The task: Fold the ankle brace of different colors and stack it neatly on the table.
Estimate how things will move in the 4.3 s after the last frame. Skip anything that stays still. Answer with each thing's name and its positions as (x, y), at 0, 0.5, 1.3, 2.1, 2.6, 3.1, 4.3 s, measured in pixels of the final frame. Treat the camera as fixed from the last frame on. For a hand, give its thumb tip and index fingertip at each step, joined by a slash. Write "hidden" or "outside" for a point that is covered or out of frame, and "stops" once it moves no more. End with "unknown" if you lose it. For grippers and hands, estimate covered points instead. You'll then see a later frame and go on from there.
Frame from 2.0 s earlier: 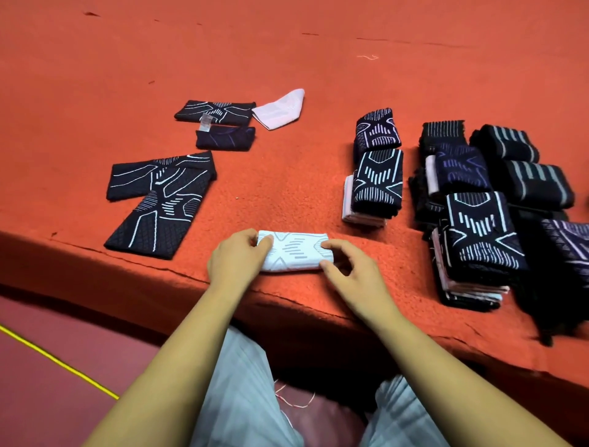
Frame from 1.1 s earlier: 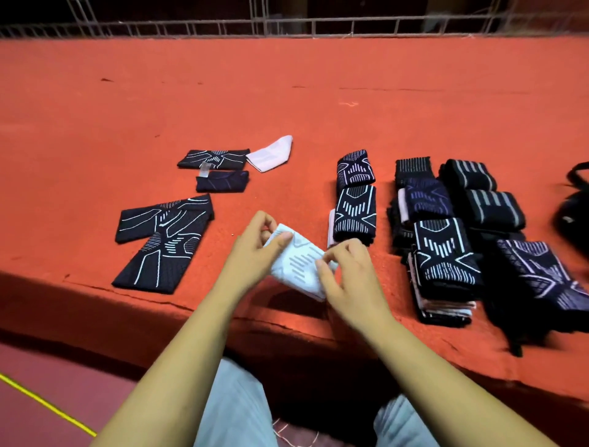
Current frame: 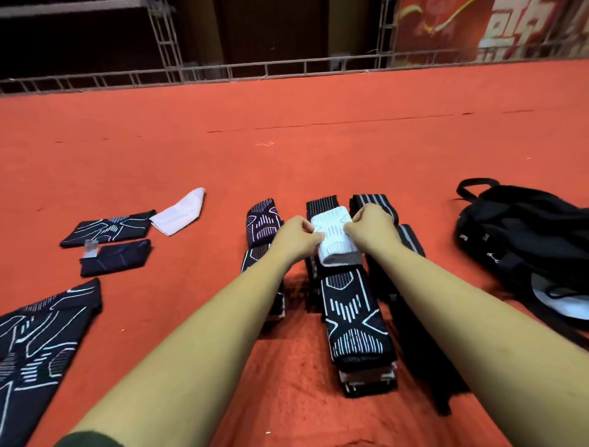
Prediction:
black ankle brace with white pattern: (37, 369) (37, 369) (49, 361) (123, 307) (172, 345) (179, 348) (170, 346)
left hand: (322, 236)/(314, 234) (276, 214)/(274, 212) (5, 406)/outside (77, 316)/(46, 310) (139, 392)/(142, 383) (158, 327)/(150, 307) (152, 442)/(159, 386)
right hand: (355, 226)/(355, 228) (332, 202)/(333, 205) (62, 410)/(80, 383) (131, 318)/(112, 306) (189, 402)/(187, 393) (192, 407)/(189, 402) (207, 379)/(193, 372)

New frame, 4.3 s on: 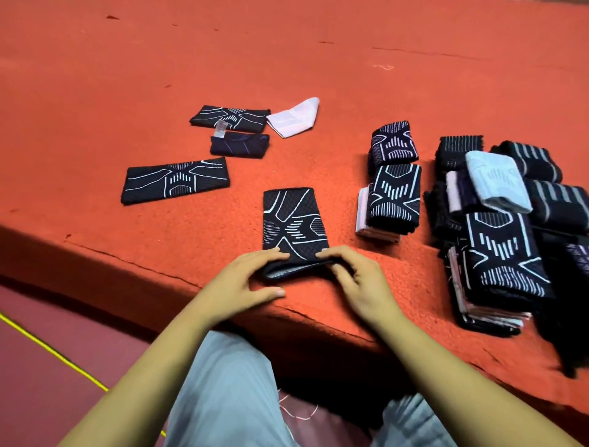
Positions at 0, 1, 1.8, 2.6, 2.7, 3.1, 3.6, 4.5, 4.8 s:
black ankle brace with white pattern: (294, 230) (302, 242) (304, 241) (304, 259) (305, 274) (307, 268) (309, 265) (537, 131) outside
left hand: (285, 294)/(289, 257) (276, 245)/(269, 235) (283, 265)/(285, 251) (277, 268)/(282, 271) (280, 272)/(281, 269) (282, 253)/(275, 257) (295, 248)/(282, 249) (521, 133)/(514, 131) outside/(580, 129)
right hand: (331, 265)/(319, 256) (329, 259)/(321, 252) (330, 281)/(321, 255) (333, 273)/(325, 270) (333, 276)/(329, 278) (335, 257)/(347, 256) (336, 261)/(347, 262) (544, 138)/(543, 158) outside

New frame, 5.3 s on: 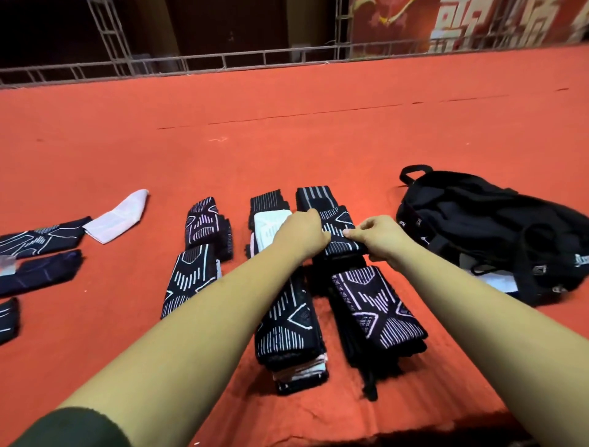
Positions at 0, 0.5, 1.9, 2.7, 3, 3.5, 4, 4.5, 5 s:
black ankle brace with white pattern: (7, 320) (7, 320) (75, 325) (139, 365) (136, 373) (152, 367) (150, 368) (146, 367) (156, 357)
left hand: (325, 229)/(312, 223) (252, 196)/(247, 194) outside/(2, 362) outside outside (59, 445)/(91, 388) (72, 429)/(92, 385) (63, 404)/(46, 380) (82, 380)/(96, 371)
right hand: (342, 232)/(353, 235) (315, 193)/(320, 200) (37, 353)/(28, 338) (129, 418)/(121, 397) (120, 428)/(118, 398) (120, 428)/(119, 396) (116, 429)/(120, 398) outside/(81, 428) (104, 392)/(111, 389)

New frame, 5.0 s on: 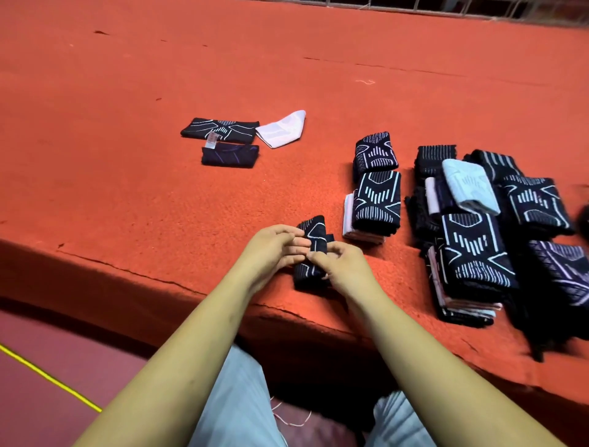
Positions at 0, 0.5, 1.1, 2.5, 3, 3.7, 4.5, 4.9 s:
black ankle brace with white pattern: (313, 251) (318, 255) (340, 218) (494, 184) stops
navy ankle brace with purple pattern: (230, 155) (230, 155) (230, 155) (230, 155) (230, 155) (230, 155) (232, 156) (257, 182)
left hand: (290, 240)/(302, 237) (319, 238)/(319, 236) (347, 179)/(349, 182) (442, 150)/(437, 146) (352, 145)/(356, 147) (205, 169)/(195, 161) (219, 135)/(222, 128) (233, 137)/(239, 133)
right hand: (308, 254)/(309, 255) (329, 250)/(330, 257) (361, 212)/(369, 215) (513, 169)/(504, 175) (426, 141)/(416, 146) (250, 160)/(257, 158) (246, 158)/(245, 159) (280, 141)/(276, 145)

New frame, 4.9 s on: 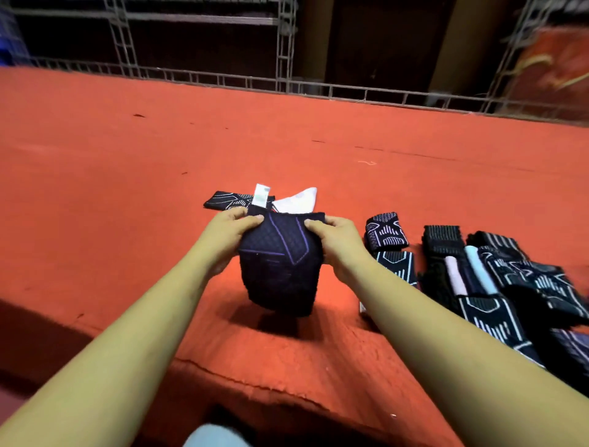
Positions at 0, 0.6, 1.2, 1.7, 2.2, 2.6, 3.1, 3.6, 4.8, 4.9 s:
navy ankle brace with purple pattern: (281, 260) (313, 272) (306, 335) (306, 336) (304, 335) (304, 333) (305, 335) (307, 329) (345, 329) (369, 324)
left hand: (263, 220)/(267, 216) (291, 276)/(293, 273) (274, 332)/(268, 324) (282, 346)/(285, 332) (281, 330)/(283, 324) (279, 332)/(278, 331) (285, 376)/(284, 330) (275, 348)/(286, 334) (337, 302)/(331, 297) (362, 294)/(358, 291)
right hand: (304, 225)/(301, 228) (337, 285)/(335, 283) (331, 342)/(341, 338) (333, 348)/(328, 342) (337, 350)/(331, 340) (337, 348)/(331, 335) (328, 380)/(323, 342) (341, 353)/(331, 340) (378, 346)/(385, 360) (407, 336)/(424, 341)

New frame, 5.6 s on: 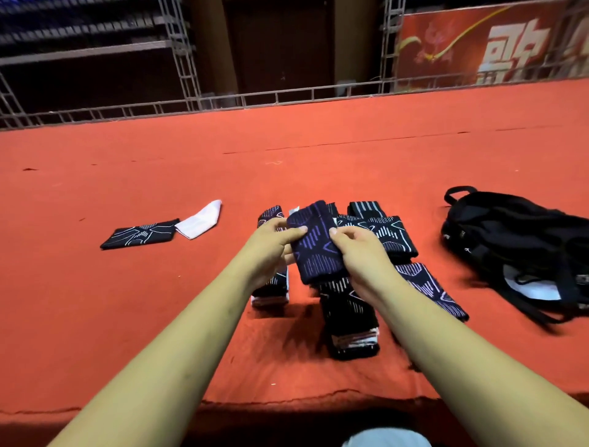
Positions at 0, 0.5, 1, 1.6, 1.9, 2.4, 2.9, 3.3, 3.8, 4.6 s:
black ankle brace with white pattern: (351, 224) (351, 224) (351, 224) (356, 231) (342, 235) (332, 233) (332, 230) (328, 236) stops
navy ankle brace with purple pattern: (316, 242) (267, 257) (269, 257) (271, 247) stops
left hand: (305, 230)/(303, 224) (260, 247)/(263, 243) (259, 236)/(244, 227) (353, 218)/(316, 223) (337, 236)/(323, 240) (324, 236)/(335, 234) (325, 229)/(336, 227) (324, 227)/(330, 227) (310, 197)/(313, 208) (146, 259)/(145, 260)
right hand: (331, 231)/(325, 241) (278, 249)/(282, 251) (295, 227)/(296, 230) (366, 229)/(368, 223) (357, 239)/(344, 233) (339, 216)/(347, 234) (337, 218)/(331, 229) (336, 226)/(329, 233) (334, 203)/(338, 212) (181, 240)/(185, 240)

